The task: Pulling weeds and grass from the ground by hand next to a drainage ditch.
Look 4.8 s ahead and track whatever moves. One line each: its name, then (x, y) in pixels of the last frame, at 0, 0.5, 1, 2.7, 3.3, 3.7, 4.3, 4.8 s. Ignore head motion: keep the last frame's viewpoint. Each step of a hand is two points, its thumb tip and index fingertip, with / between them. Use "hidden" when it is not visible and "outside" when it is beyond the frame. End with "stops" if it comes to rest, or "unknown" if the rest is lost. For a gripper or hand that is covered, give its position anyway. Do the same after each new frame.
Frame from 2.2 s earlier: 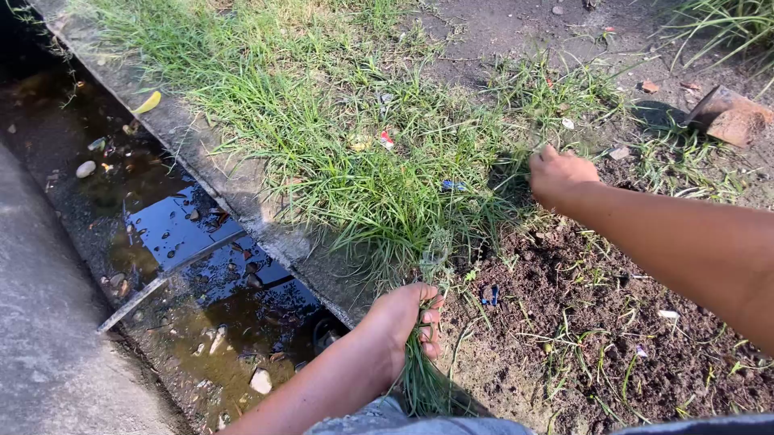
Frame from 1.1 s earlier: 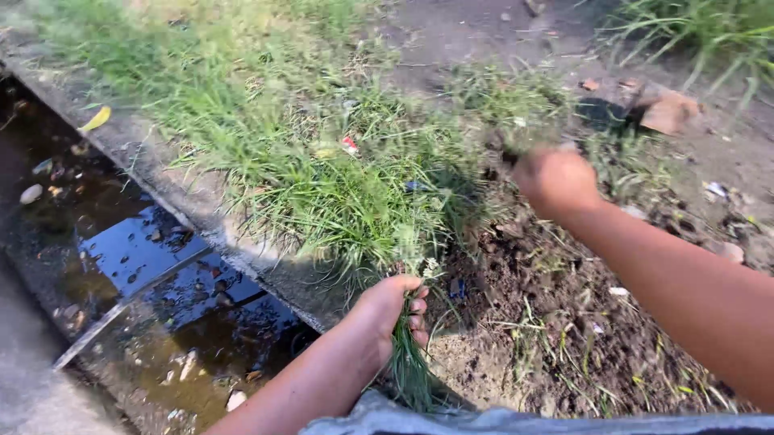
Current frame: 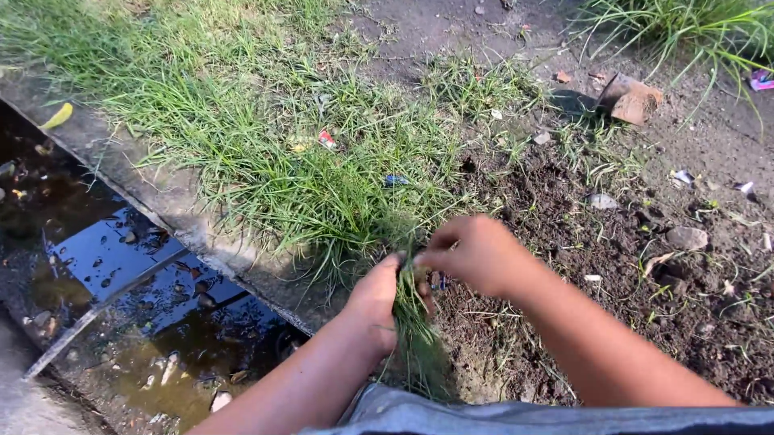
bundle of long green grass: (410, 308) (403, 328) (401, 324) hidden hidden hidden hidden hidden
left hand: (406, 254)/(420, 266) (399, 259)/(403, 273) (396, 257)/(401, 270) (403, 329)/(397, 320) (389, 361)/(387, 368) (376, 356)/(374, 362) (408, 355)/(407, 359) (398, 371)/(385, 377)
right hand: (417, 262)/(435, 257) (509, 156)/(533, 154) (541, 128)/(551, 139) unknown

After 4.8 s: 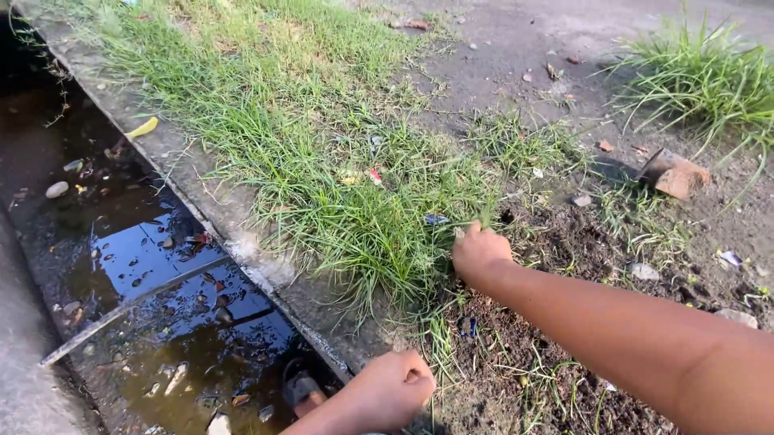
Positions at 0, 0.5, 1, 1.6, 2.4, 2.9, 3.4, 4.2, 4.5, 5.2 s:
clump of weeds with soily roots: hidden hidden hidden hidden hidden hidden hidden (500, 194) (510, 178) (468, 198)
left hand: (427, 387)/(412, 392) (426, 384)/(419, 388) (444, 394)/(441, 400) (431, 384)/(428, 386) (425, 377)/(419, 383) (431, 392)/(431, 396) (435, 379)/(430, 385) (432, 364)/(430, 369) (432, 370)/(429, 373) (435, 364)/(430, 371)
right hand: (467, 253)/(471, 243) (473, 255)/(478, 259) (581, 235)/(579, 244) (494, 240)/(482, 219) (480, 231)/(494, 232) (610, 247)/(616, 248) (506, 221)/(488, 194) (522, 200)/(516, 193) (514, 189)/(513, 178) (479, 209)/(476, 202)

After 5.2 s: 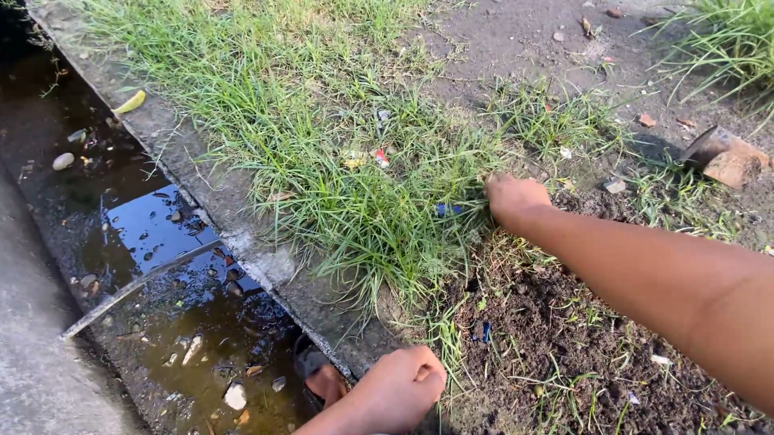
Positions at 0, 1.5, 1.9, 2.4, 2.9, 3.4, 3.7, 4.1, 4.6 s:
clump of weeds with soily roots: (486, 187) (454, 180) (598, 283) (558, 313) (545, 321) (544, 319) (575, 273) (548, 146) (566, 119)
left hand: (441, 379)/(436, 384) (439, 363)/(438, 371) (463, 384)/(444, 397) (462, 392)/(453, 353) (447, 365)/(445, 315) (448, 367)/(444, 316) (450, 364)/(446, 315) (452, 360)/(450, 312) (449, 355)/(445, 305)
right hand: (498, 200)/(496, 191) (476, 196)/(473, 184) (594, 295)/(594, 294) (553, 327)/(560, 328) (539, 338)/(560, 341) (540, 338)/(558, 340) (576, 269)/(578, 292) (568, 162)/(551, 137) (570, 148)/(571, 126)

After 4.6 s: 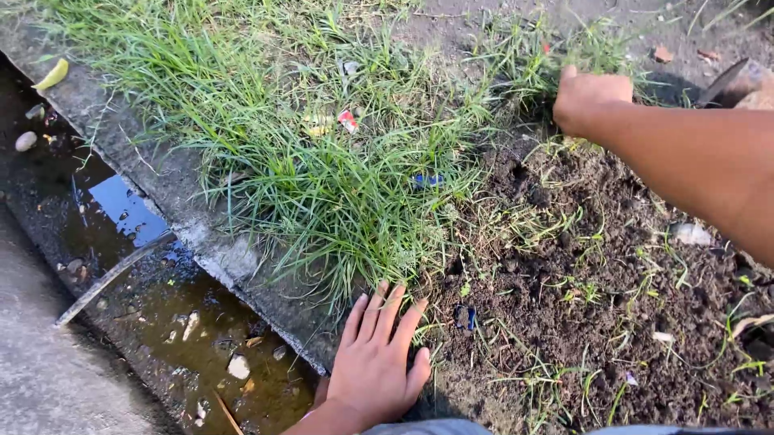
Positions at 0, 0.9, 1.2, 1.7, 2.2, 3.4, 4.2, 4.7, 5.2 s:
clump of weeds with soily roots: (568, 66) (668, 186) (627, 181) (530, 89) (516, 120) (508, 101) hidden hidden hidden
left hand: (425, 354)/(420, 299) (424, 360)/(418, 306) (425, 363)/(418, 310) (426, 359)/(421, 304) (426, 356)/(421, 301) (420, 352)/(417, 299) (427, 342)/(424, 290) (427, 335)/(424, 285) (427, 329)/(425, 278)
right hand: (572, 103)/(575, 74) (667, 201)/(679, 196) (602, 205)/(623, 198) (538, 117)/(536, 92) (533, 133)/(536, 124) (528, 108)/(526, 97) unknown

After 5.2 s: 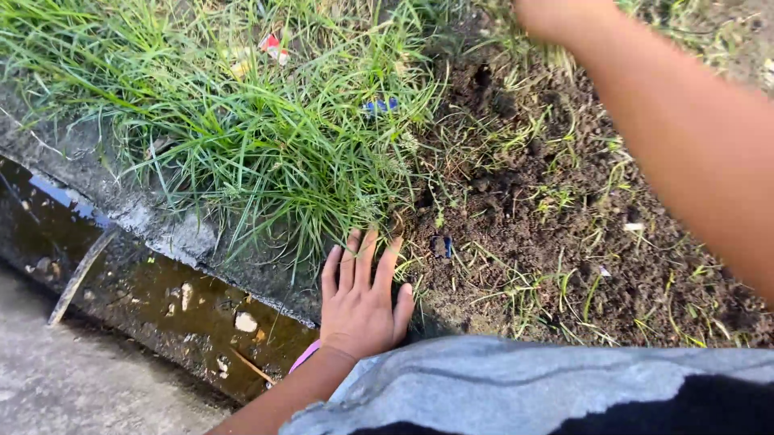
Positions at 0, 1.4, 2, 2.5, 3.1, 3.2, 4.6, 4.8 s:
left hand: (407, 288)/(393, 237) (390, 253)/(421, 207) (386, 254)/(415, 208) (355, 239)/(372, 220) (320, 213)/(349, 169) (322, 207)/(351, 165) (311, 213)/(334, 173) (295, 215)/(304, 210)
right hand: (548, 9)/outside (534, 285)/(558, 272) unknown

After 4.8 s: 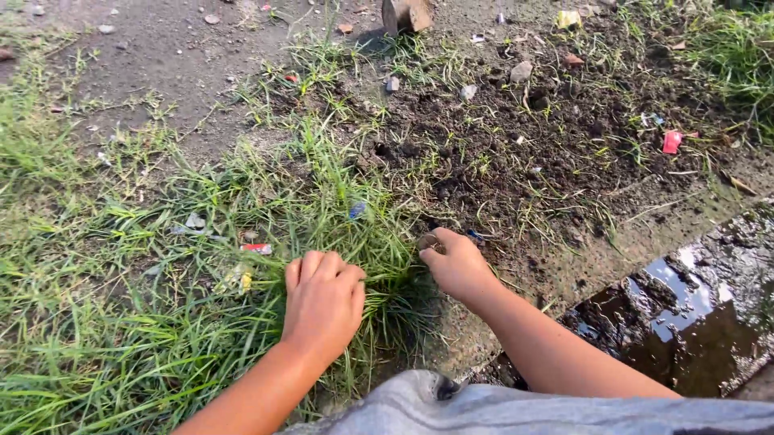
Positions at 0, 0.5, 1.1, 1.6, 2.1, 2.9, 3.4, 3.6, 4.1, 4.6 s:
tuft of thin green grass: hidden hidden hidden (323, 191) (334, 193) (333, 182) (310, 185) (309, 190) (306, 185) (375, 161)
left hand: (360, 287)/(360, 280) (392, 293)/(374, 299) (380, 283)/(367, 294) (371, 291)/(362, 302) (359, 292)/(351, 301) (363, 310)/(347, 319) (357, 302)/(348, 315) (357, 301)/(347, 316) (353, 299)/(344, 315) (349, 294)/(341, 307)
right hand: (425, 253)/(424, 249) (399, 211)/(407, 188) (378, 202)/(375, 183) (326, 208)/(326, 216) (339, 194)/(348, 209) (342, 197)/(337, 174) (327, 210)/(310, 186) (325, 212)/(309, 195) (319, 200)/(325, 201) (369, 166)/(364, 163)

